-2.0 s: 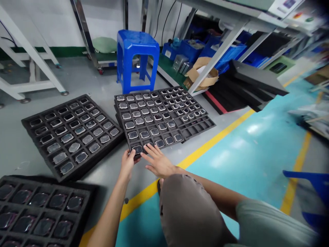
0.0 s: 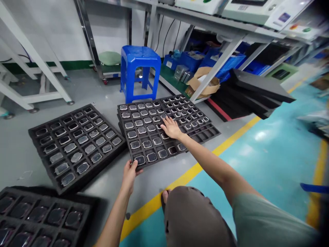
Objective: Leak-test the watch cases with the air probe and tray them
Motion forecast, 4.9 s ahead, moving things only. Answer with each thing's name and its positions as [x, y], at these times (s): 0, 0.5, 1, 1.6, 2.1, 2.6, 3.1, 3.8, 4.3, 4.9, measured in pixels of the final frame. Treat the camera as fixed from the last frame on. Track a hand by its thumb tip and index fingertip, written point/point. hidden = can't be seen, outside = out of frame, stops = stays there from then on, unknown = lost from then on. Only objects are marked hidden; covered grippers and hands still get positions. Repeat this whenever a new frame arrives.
black foam tray of silver watch cases: [149, 131] [148, 132] [146, 131] [149, 130] [149, 131] [149, 129] [151, 131] [151, 130] [152, 131] [82, 141]
left hand: [137, 160]/[136, 160] [139, 159]/[137, 161] [139, 159]/[138, 161] [141, 159]/[139, 159] [141, 159]/[139, 159] [141, 159]/[139, 159] [140, 158]/[139, 160] [135, 151]/[135, 153] [134, 148]/[136, 147] [68, 160]/[73, 158]
right hand: [161, 125]/[163, 119] [160, 121]/[161, 116] [169, 133]/[171, 124] [158, 173]/[152, 160] [172, 163]/[171, 151] [177, 141]/[175, 134] [164, 121]/[164, 117] [166, 119]/[168, 121] [168, 115]/[167, 120] [116, 108]/[118, 114]

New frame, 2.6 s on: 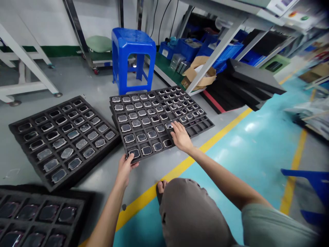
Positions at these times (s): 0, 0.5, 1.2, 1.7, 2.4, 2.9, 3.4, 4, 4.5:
black foam tray of silver watch cases: [142, 123] [144, 125] [146, 125] [148, 126] [88, 129] [73, 145] [70, 141] stops
black foam tray of purple watch cases: hidden hidden hidden hidden [137, 128] [137, 128] [137, 128] [145, 127] [139, 123]
left hand: [135, 153]/[134, 153] [135, 153]/[134, 155] [129, 146]/[129, 148] [128, 142]/[130, 141] [56, 157]/[62, 155] [49, 175]/[46, 174] [67, 166]/[60, 163] [135, 149]/[132, 145] [128, 139]/[123, 135]
right hand: [172, 135]/[170, 127] [159, 115]/[159, 110] [161, 113]/[163, 115] [163, 109]/[162, 113] [108, 101]/[110, 107] [90, 119]/[93, 119] [123, 105]/[126, 104] unknown

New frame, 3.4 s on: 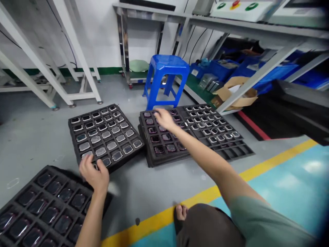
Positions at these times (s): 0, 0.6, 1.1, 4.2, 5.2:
black foam tray of purple watch cases: [166, 133] [173, 138] [167, 132] stops
partly filled foam tray of silver watch cases: [215, 129] [215, 129] [215, 129] [213, 121] [217, 111]
left hand: [103, 159]/[97, 155] [160, 158]/[156, 153] [155, 147]/[150, 141] [206, 124]/[205, 128] [201, 112]/[198, 113]

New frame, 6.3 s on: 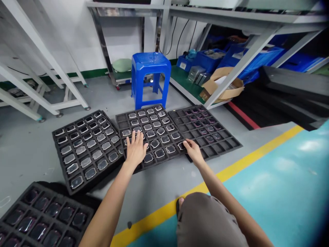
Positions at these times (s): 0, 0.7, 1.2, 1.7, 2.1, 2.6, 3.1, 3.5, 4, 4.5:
silver watch case: [126, 132] [126, 132] [126, 132] [126, 132] [126, 132] [126, 132] [126, 132] [126, 132] [129, 132] [134, 152]
left hand: [144, 144]/[142, 135] [150, 143]/[144, 134] [150, 143]/[145, 134] [149, 143]/[146, 135] [147, 142]/[146, 136] [138, 144]/[145, 135] [140, 142]/[143, 136] [124, 140]/[124, 136] [126, 138]/[126, 135] [130, 150]/[131, 149]
right hand: [183, 140]/[183, 140] [175, 145]/[176, 134] [162, 130]/[164, 121] [158, 119]/[159, 114] [169, 151]/[168, 139] [152, 176]/[148, 160] [151, 177]/[148, 160] [181, 138]/[182, 133] [180, 141]/[183, 135] [181, 140]/[183, 136]

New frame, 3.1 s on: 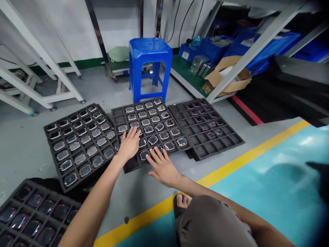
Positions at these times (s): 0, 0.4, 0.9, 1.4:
silver watch case: [122, 128] [122, 128] [124, 128] [130, 150]
left hand: [137, 138]/[140, 131] [120, 136]/[121, 131] [122, 133]/[122, 130] [126, 146]/[127, 145]
right hand: [148, 173]/[145, 157] [180, 133]/[181, 128] [180, 137]/[182, 131] [180, 136]/[183, 131]

